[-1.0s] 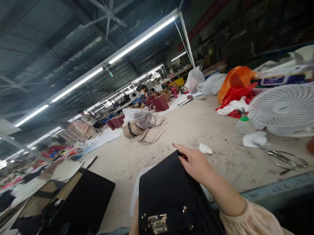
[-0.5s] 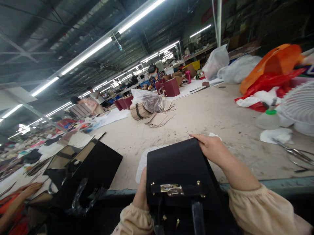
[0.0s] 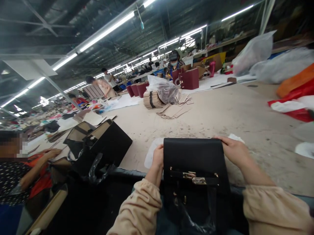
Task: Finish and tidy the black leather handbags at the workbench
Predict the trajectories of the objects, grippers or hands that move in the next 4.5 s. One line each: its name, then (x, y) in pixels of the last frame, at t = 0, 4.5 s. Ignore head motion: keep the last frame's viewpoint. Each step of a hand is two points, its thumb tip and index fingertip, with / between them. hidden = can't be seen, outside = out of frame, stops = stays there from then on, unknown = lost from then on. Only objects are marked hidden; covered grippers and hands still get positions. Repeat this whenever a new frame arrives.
black leather handbag with gold clasp: (195, 178) (187, 170)
right hand: (218, 141)/(212, 140) (201, 210)/(201, 181)

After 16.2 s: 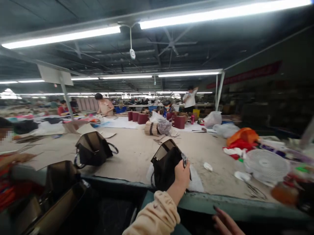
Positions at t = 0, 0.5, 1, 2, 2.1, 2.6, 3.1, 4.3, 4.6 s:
open black handbag with tan interior: (168, 166) (193, 170) (194, 167) (201, 164) (200, 156) (185, 163) (186, 159) (189, 161) (188, 160)
left hand: (188, 160)/(188, 160) (230, 207)/(227, 194) (173, 169)/(168, 162) (175, 129)/(174, 130) (177, 128)/(176, 127) (169, 161)/(170, 156) (176, 154)/(172, 147) (181, 151)/(181, 148) (181, 152)/(181, 148)

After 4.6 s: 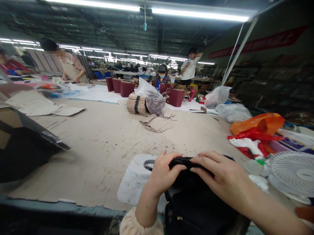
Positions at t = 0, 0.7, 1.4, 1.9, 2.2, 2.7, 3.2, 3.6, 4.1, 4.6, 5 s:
open black handbag with tan interior: (204, 199) (203, 198) (204, 199) (204, 200) (203, 199) (204, 200) (207, 202) (213, 202) (214, 205) (214, 204) (216, 203)
right hand: (195, 167)/(189, 161) (187, 163)/(183, 164) (189, 163)/(188, 166) (189, 166)/(184, 165) (188, 163)/(185, 165) (189, 162)/(188, 166) (197, 167)/(197, 164) (203, 165)/(204, 169) (203, 161)/(206, 166) (202, 159)/(207, 164) (204, 161)/(205, 161)

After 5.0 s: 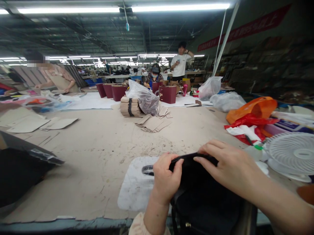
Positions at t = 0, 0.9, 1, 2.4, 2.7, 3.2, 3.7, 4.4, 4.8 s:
open black handbag with tan interior: (212, 199) (205, 199) (204, 199) (209, 200) (209, 199) (207, 198) (209, 197) (213, 195) (211, 196)
left hand: (180, 160)/(180, 158) (178, 163)/(172, 153) (178, 163)/(172, 153) (185, 162)/(186, 159) (185, 161)/(186, 159) (186, 162)/(187, 161) (180, 161)/(182, 161) (187, 161)/(189, 164) (186, 161)/(188, 164)
right hand: (197, 157)/(199, 157) (181, 158)/(182, 162) (181, 158)/(182, 162) (210, 156)/(212, 159) (209, 153)/(212, 157) (208, 151)/(213, 156) (202, 150)/(207, 154) (204, 148)/(207, 150) (209, 168)/(190, 157)

